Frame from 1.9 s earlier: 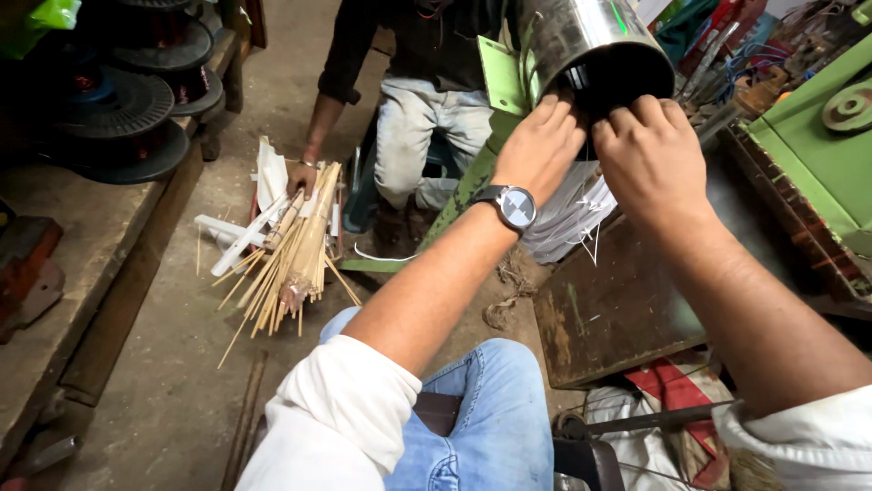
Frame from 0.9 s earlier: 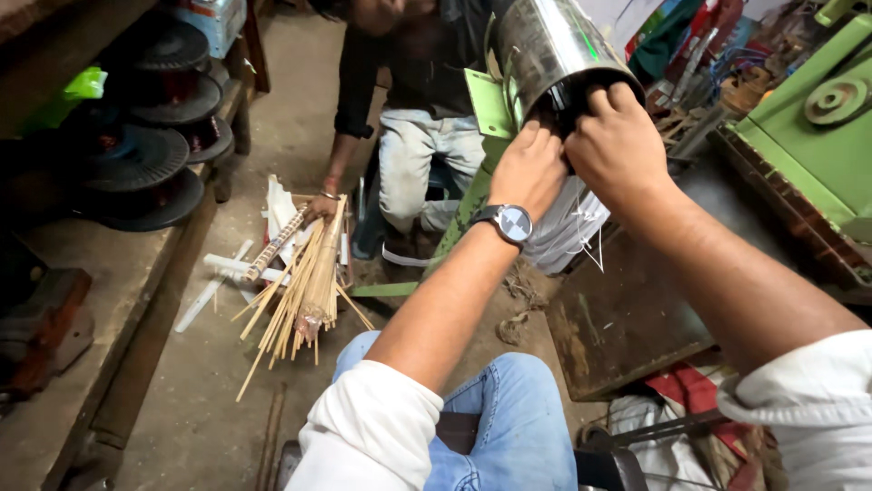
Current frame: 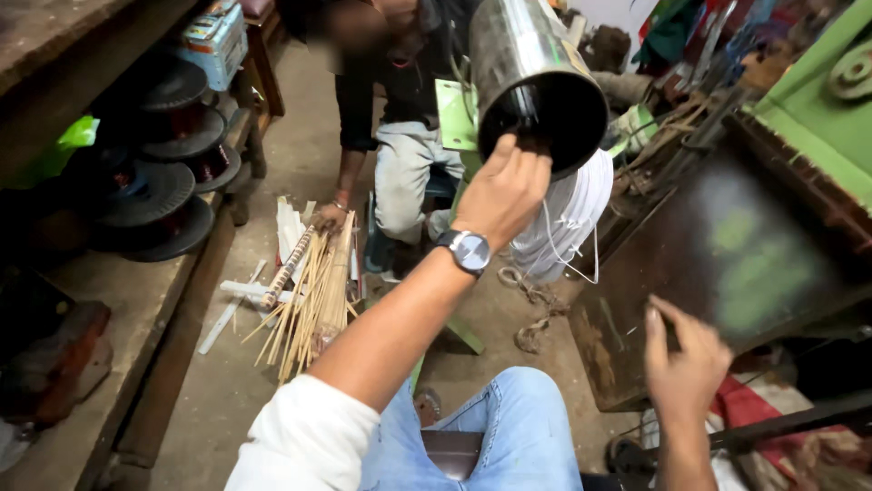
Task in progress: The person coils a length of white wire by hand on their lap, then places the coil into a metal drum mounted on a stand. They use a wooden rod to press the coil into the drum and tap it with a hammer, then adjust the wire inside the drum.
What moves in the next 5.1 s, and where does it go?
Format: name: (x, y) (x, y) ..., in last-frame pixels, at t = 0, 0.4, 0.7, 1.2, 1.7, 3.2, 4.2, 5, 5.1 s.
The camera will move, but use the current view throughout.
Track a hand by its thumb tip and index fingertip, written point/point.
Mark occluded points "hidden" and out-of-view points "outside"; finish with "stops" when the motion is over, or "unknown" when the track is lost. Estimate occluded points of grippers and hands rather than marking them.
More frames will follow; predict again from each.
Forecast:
left hand: (533, 175)/(538, 159) (529, 175)/(530, 171) (529, 176)/(541, 147) (337, 297)/(330, 274) (273, 301)/(259, 293) (280, 298)/(268, 291) stops
right hand: (651, 315)/(655, 303) (631, 368)/(632, 363) (613, 363)/(609, 357) (614, 363)/(613, 359) (627, 367)/(623, 362) (612, 363)/(610, 358) (608, 364)/(607, 360) stops

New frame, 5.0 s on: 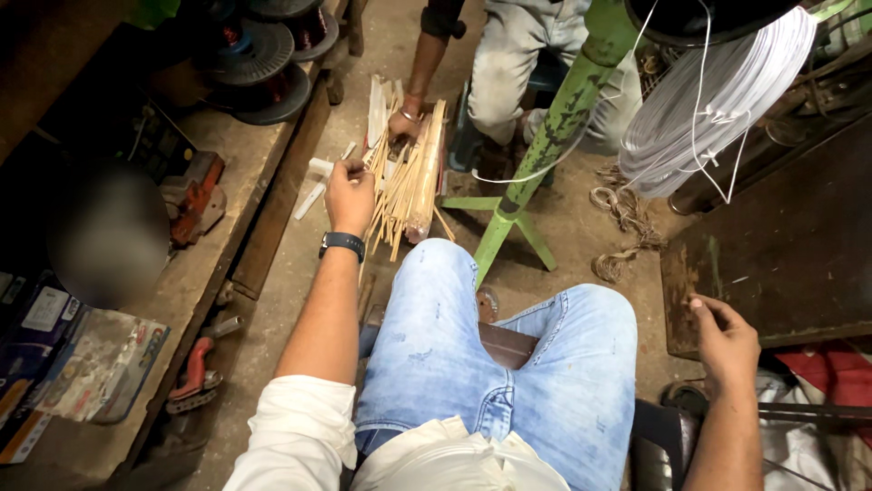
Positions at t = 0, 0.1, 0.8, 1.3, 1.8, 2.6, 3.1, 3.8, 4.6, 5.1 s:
dark wooden rod: hidden hidden hidden hidden hidden (386, 30) (389, 57) (567, 311) (710, 287) (788, 139)
red-tipped metal hammer: hidden hidden hidden hidden (419, 67) (419, 67) (374, 194) (498, 320) outside outside
left hand: (367, 171)/(358, 165) (367, 172)/(357, 165) (369, 174)/(360, 165) (371, 174)/(362, 167) (370, 170)/(362, 160) (408, 66)/(354, 22) (408, 115)/(389, 98) (507, 347)/(525, 270) (690, 410)/(742, 440) (852, 294)/(852, 261)
right hand: (696, 303)/(695, 299) (696, 302)/(694, 298) (693, 304)/(692, 298) (691, 303)/(691, 298) (690, 303)/(691, 298) (654, 302)/(654, 296) (583, 301)/(586, 281) (541, 340)/(543, 319) (866, 405)/outside (862, 454)/outside

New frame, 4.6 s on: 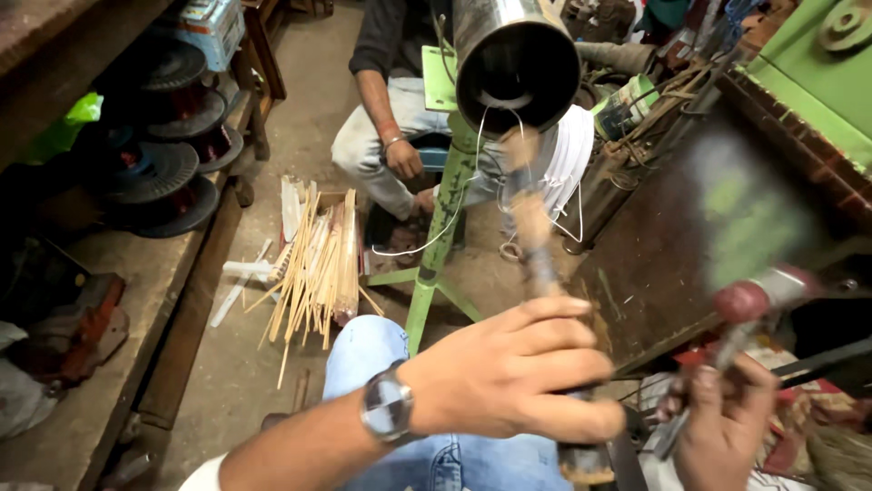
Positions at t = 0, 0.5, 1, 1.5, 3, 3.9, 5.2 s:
dark wooden rod: (552, 300) (576, 194) (573, 193) (573, 179) (567, 173) (505, 198) (500, 192)
red-tipped metal hammer: (736, 334) (766, 370) (704, 429) (654, 343) (677, 338) (615, 408) (579, 432)
left hand: (567, 398)/(598, 406) (643, 287)/(634, 265) (654, 266)/(631, 250) (657, 222)/(627, 212) (630, 226)/(622, 207) (563, 284)/(555, 264) (549, 265)/(540, 248)
right hand: (703, 370)/(714, 354) (705, 406)/(715, 375) (642, 409)/(662, 394) (616, 359)/(628, 347) (635, 326)/(624, 313) (592, 433)/(616, 409) (552, 388)/(584, 371)

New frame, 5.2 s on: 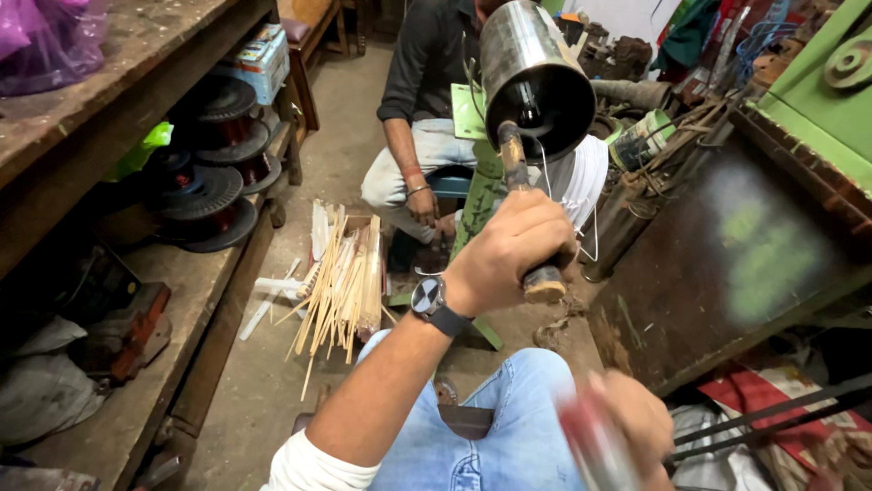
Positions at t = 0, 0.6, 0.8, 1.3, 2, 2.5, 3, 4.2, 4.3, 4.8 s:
dark wooden rod: (525, 205) (534, 198) (574, 221) (541, 201) (532, 188) (533, 182) (554, 190) (534, 179) (534, 180) (541, 176)
red-tipped metal hammer: (597, 439) (596, 349) (755, 407) (745, 408) (591, 310) (602, 292) (761, 380) (713, 419) (698, 399) (606, 278)
left hand: (567, 270)/(560, 253) (590, 270)/(574, 241) (630, 302)/(637, 283) (591, 259)/(587, 247) (583, 245)/(572, 230) (588, 236)/(581, 212) (620, 251)/(611, 218) (594, 233)/(577, 206) (595, 237)/(577, 210) (603, 213)/(585, 200)
right hand: (571, 392)/(601, 374) (584, 368)/(606, 340) (676, 376)/(679, 357) (674, 390)/(685, 366) (601, 350)/(612, 332) (592, 331)/(604, 319) (683, 370)/(695, 348) (721, 361)/(727, 354) (628, 323)/(636, 312) (594, 311)/(602, 298)

